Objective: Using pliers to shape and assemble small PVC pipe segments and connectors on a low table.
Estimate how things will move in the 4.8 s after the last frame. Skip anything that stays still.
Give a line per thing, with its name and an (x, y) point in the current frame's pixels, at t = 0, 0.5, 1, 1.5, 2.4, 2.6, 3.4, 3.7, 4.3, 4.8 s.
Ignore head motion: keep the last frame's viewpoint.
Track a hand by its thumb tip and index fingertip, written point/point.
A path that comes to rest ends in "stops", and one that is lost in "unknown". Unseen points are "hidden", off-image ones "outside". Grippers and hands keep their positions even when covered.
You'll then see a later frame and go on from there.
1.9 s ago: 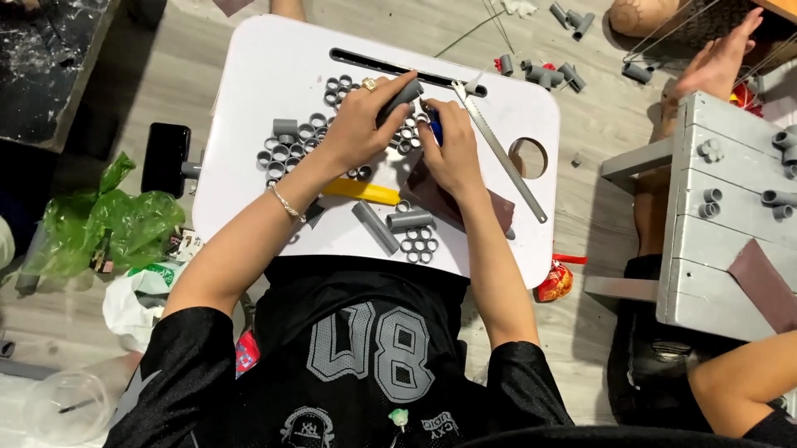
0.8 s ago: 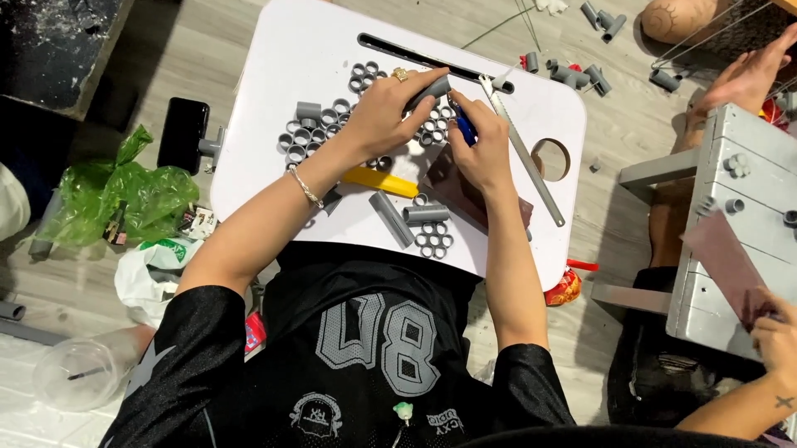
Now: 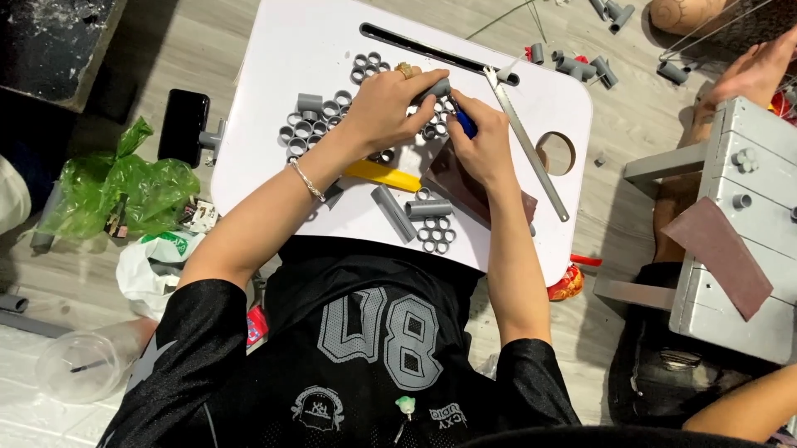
gray PVC pipe segment: (427, 96) (425, 94) (426, 92) (427, 91) (431, 91) (431, 90) (433, 90) (430, 93) (423, 79) (423, 85)
left hand: (430, 98)/(445, 73) (430, 98)/(441, 75) (428, 96)/(439, 70) (429, 95)/(441, 64) (433, 95)/(447, 63) (434, 96)/(448, 64) (441, 94)/(452, 62) (432, 97)/(443, 72) (427, 82)/(440, 54) (438, 85)/(440, 67)
right hand: (452, 121)/(451, 94) (450, 123)/(450, 98) (446, 120)/(447, 93) (447, 118)/(448, 90) (446, 118)/(444, 101) (447, 120)/(442, 102) (449, 115)/(443, 105) (447, 118)/(449, 90) (462, 105)/(463, 96) (457, 110)/(463, 92)

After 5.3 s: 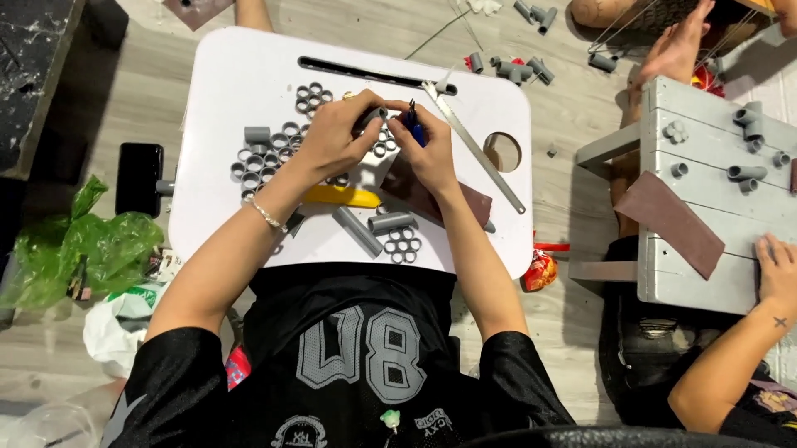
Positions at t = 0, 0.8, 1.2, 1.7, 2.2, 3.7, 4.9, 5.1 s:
gray PVC pipe segment: (367, 121) (374, 122) (372, 124) (372, 120) (352, 113) (371, 113) (378, 114) (381, 117)
blue-handled pliers: (415, 127) (418, 129) (420, 128) (421, 123) (401, 126) (398, 137) (404, 131) (405, 130)
left hand: (382, 122)/(386, 110) (373, 116)/(394, 117) (379, 122)/(383, 134) (376, 113)/(387, 129) (351, 91)/(376, 98) (371, 121)/(380, 99) (384, 113)/(389, 102) (387, 121)/(397, 102)
right hand: (388, 124)/(386, 108) (389, 128)/(387, 104) (389, 132)/(390, 116) (394, 124)/(388, 107) (389, 141)/(388, 89) (388, 148)/(387, 142) (394, 138)/(393, 129) (395, 129)/(399, 131)

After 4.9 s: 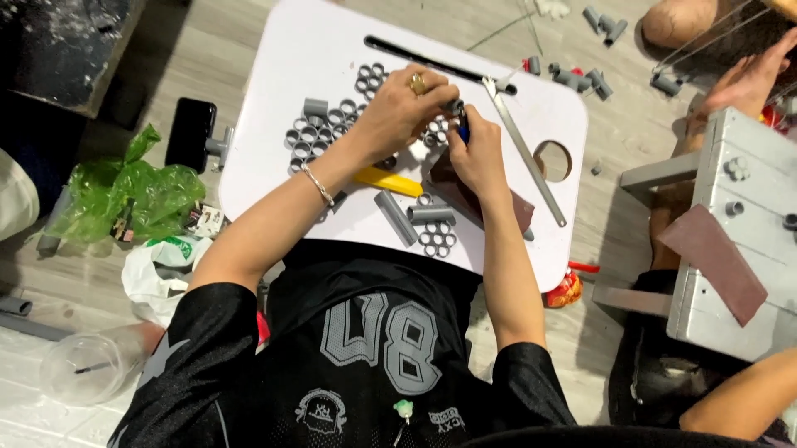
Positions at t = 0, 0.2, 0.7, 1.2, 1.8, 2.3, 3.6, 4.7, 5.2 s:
gray PVC pipe segment: (441, 107) (443, 110) (436, 116) (438, 119) (435, 115) (432, 118) (427, 119) (448, 126) (465, 123)
blue-handled pliers: (463, 127) (464, 127) (464, 133) (465, 136) (460, 134) (456, 136) (453, 137) (478, 142) (490, 140)
left hand: (447, 106)/(455, 96) (448, 115)/(463, 97) (444, 124)/(459, 98) (451, 128)/(457, 101) (448, 125)/(437, 109) (445, 126)/(433, 115) (448, 136)/(431, 134) (466, 146)/(456, 150) (478, 140)/(477, 120)
right hand: (452, 133)/(453, 124) (454, 124)/(458, 127) (456, 138)/(457, 143) (453, 136)/(457, 144) (453, 136)/(454, 130) (451, 139)/(452, 130) (443, 133)/(449, 135) (470, 142)/(462, 132) (479, 134)/(475, 131)

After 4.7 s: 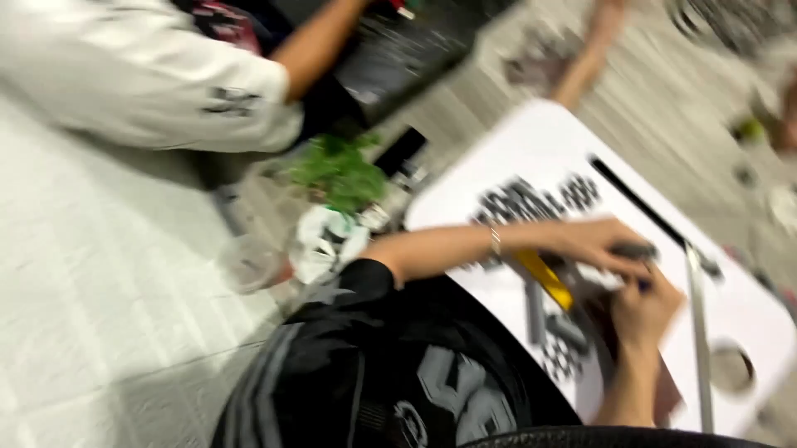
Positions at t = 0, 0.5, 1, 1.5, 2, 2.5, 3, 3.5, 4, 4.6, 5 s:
gray PVC pipe segment: (630, 250) (644, 256) (647, 254) (645, 242) (616, 247) (608, 250) (606, 247) (615, 258) (627, 236) (627, 230) (621, 229)
blue-handled pliers: (644, 281) (657, 286) (661, 284) (657, 272) (658, 282) (658, 279) (656, 273) (656, 289) (642, 281) (633, 294) (631, 295)
left hand: (641, 275)/(624, 274) (652, 278)/(656, 261) (653, 280)/(663, 257) (655, 256)/(659, 251) (632, 252)/(623, 247) (619, 246)/(595, 263) (623, 241)/(596, 261) (629, 256)/(617, 278) (646, 247)/(642, 254) (633, 229)/(643, 236) (627, 226)/(644, 230)
right hand: (635, 276)/(631, 264) (649, 275)/(646, 270) (656, 278)/(645, 268) (648, 266)/(640, 265) (643, 261)/(658, 239) (629, 267)/(638, 244) (633, 253)/(633, 245) (635, 267)/(641, 255) (642, 279)/(658, 250) (603, 278)/(618, 284) (609, 291)/(617, 260)

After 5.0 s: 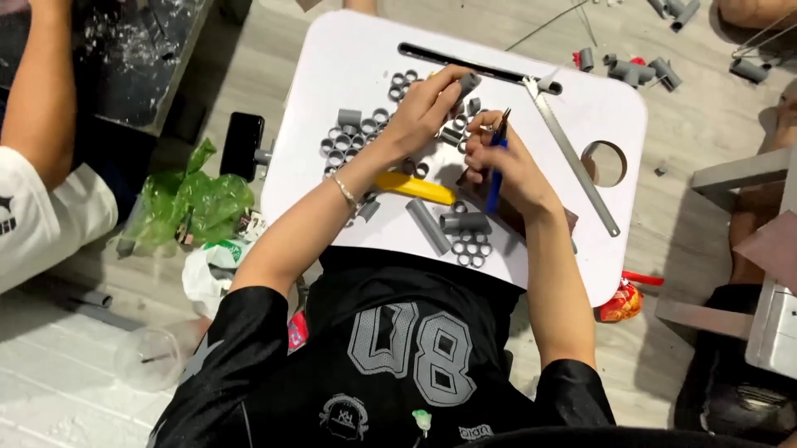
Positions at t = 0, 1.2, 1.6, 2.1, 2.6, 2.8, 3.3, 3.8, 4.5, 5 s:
gray PVC pipe segment: (457, 93) (459, 103) (460, 108) (459, 109) (459, 105) (461, 104) (462, 103) (458, 115) (460, 105) (456, 101)
blue-handled pliers: (497, 152) (497, 136) (497, 135) (496, 137) (493, 130) (494, 129) (496, 132) (493, 139) (492, 132) (487, 129)
left hand: (458, 87)/(478, 80) (469, 101)/(486, 81) (471, 106)/(488, 85) (471, 110)/(485, 94) (471, 107)/(484, 82) (472, 108)/(483, 80) (475, 109)/(488, 81) (476, 115)/(485, 102) (464, 93)/(487, 95) (466, 94)/(476, 95)
right hand: (477, 160)/(469, 126) (486, 133)/(488, 94) (484, 132)/(486, 102) (483, 135)/(484, 108) (481, 127)/(481, 105) (479, 123)/(480, 109) (480, 129)/(481, 107) (479, 150)/(485, 111) (480, 137)/(480, 105) (481, 131)/(484, 97)

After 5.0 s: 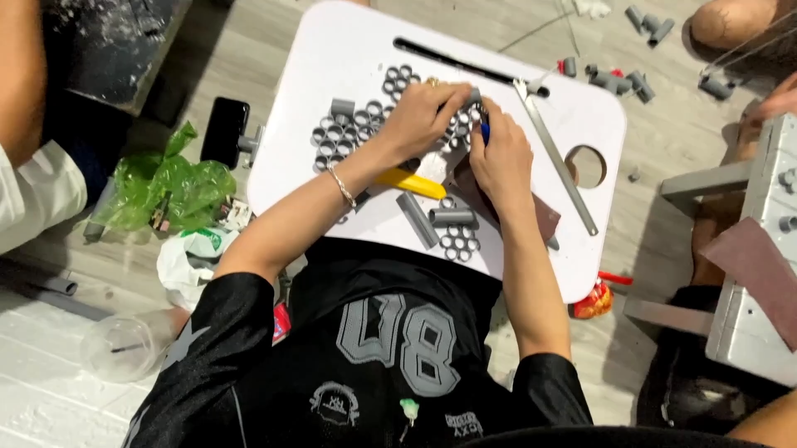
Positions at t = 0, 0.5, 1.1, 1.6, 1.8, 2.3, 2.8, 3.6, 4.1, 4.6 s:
gray PVC pipe segment: (457, 100) (457, 102) (458, 104) (464, 101) (465, 103) (469, 103) (466, 103) (462, 110) (456, 79) (457, 90)
blue-handled pliers: (484, 129) (485, 131) (486, 132) (489, 131) (488, 133) (489, 134) (490, 130) (495, 139) (497, 147) (498, 140)
left hand: (468, 94)/(476, 95) (467, 92)/(482, 90) (468, 97)/(483, 93) (474, 99)/(481, 89) (474, 100)/(482, 88) (477, 109)/(488, 77) (475, 103)/(486, 83) (473, 110)/(483, 103) (472, 89)/(487, 62) (461, 84)/(478, 70)
right hand: (478, 131)/(483, 98) (478, 126)/(477, 113) (476, 130)/(483, 149) (475, 128)/(473, 126) (474, 128)/(476, 112) (476, 126)/(473, 119) (481, 127)/(486, 127) (480, 143)/(471, 145) (474, 147)/(484, 172) (483, 131)/(480, 140)

